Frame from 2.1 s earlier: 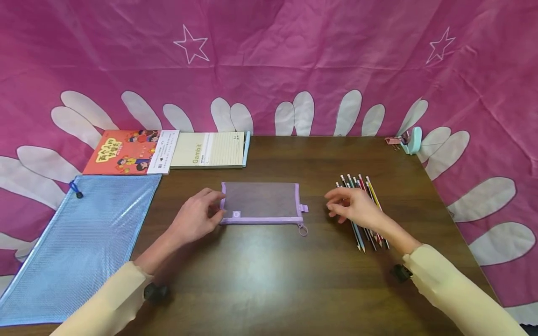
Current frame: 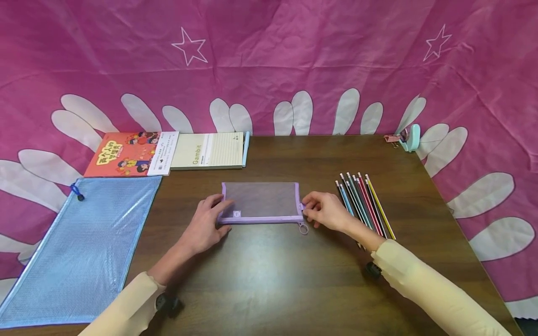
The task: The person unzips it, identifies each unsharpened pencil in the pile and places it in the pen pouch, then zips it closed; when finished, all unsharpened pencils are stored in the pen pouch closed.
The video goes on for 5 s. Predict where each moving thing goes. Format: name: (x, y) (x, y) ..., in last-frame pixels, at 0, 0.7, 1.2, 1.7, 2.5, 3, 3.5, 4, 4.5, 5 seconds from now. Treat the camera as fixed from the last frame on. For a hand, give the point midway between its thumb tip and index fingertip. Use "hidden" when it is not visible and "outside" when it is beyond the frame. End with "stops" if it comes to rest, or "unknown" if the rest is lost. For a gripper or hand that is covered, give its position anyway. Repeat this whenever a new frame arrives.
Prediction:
left hand: (229, 215) (228, 214) (226, 211) (224, 211) (228, 215) (282, 242) (292, 236) (290, 234) (284, 231) (285, 231)

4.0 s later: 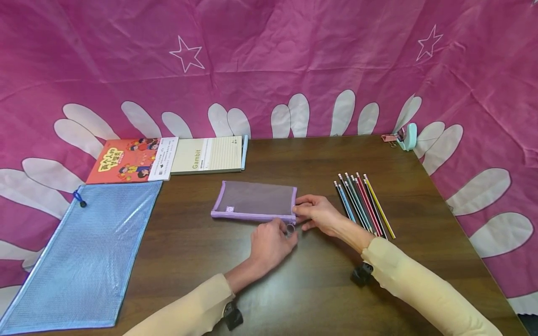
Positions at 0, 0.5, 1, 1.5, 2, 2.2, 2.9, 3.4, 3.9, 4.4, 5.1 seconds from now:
purple mesh zipper pen pouch: (256, 202) (256, 205) (256, 207) (255, 207) (256, 207) (258, 207) (260, 209) (263, 209) (267, 208) (269, 207) (273, 207)
left hand: (289, 234) (283, 232) (284, 232) (283, 232) (282, 233) (277, 233) (261, 236) (242, 238) (233, 238) (227, 238) (216, 239)
right hand: (291, 207) (291, 208) (291, 207) (290, 206) (293, 203) (294, 203) (295, 200) (299, 201) (303, 200) (305, 199) (308, 198)

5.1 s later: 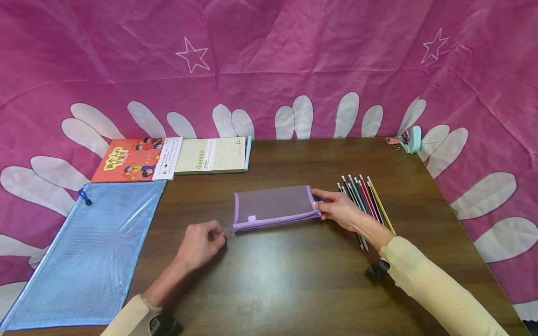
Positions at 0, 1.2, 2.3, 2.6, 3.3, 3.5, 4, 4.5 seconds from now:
purple mesh zipper pen pouch: (276, 208) (274, 212) (272, 209) (271, 208) (267, 207) (264, 207) (259, 205) (256, 204)
left hand: (219, 239) (260, 230) (265, 225) (265, 224) (261, 219) (261, 219) (258, 217) (257, 216)
right hand: (311, 199) (309, 201) (307, 199) (312, 194) (336, 195) (342, 196) (365, 198) (371, 203)

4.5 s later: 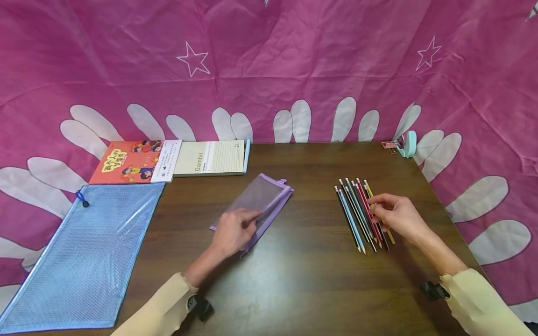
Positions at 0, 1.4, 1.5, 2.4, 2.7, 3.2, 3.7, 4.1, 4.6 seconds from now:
dark striped unsharpened pencil: (353, 212) (353, 212) (353, 212) (351, 210) (350, 210) (351, 208) (351, 209) (346, 210) (333, 212)
right hand: (368, 205) (353, 213) (352, 213) (349, 213) (349, 213) (349, 210) (349, 209) (346, 210) (333, 210)

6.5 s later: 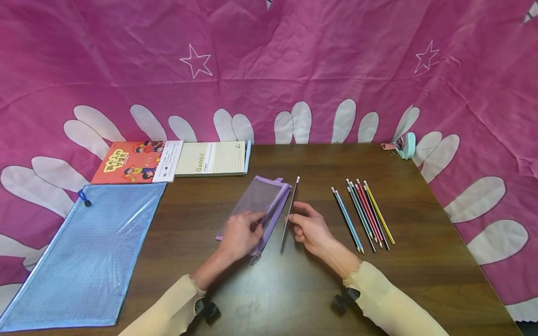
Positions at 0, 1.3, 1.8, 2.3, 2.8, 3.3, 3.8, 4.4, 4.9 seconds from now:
dark striped unsharpened pencil: (290, 215) (279, 216) (272, 215) (270, 217) (268, 216) (264, 207) (261, 202) stops
right hand: (288, 212) (275, 219) (270, 219) (271, 218) (270, 223) (269, 225) (272, 222) (333, 215) (364, 212)

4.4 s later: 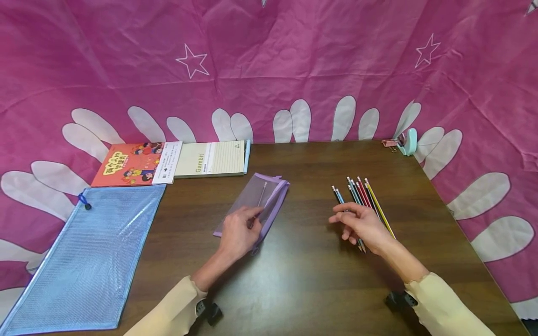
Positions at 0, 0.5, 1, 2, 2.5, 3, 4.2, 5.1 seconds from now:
black striped unsharpened pencil: (354, 199) (354, 199) (354, 199) (359, 222) (358, 220) (356, 220) (336, 216) (296, 213)
right hand: (333, 214) (365, 211) (365, 212) (357, 213) (355, 212) (354, 211) (338, 205) (301, 205)

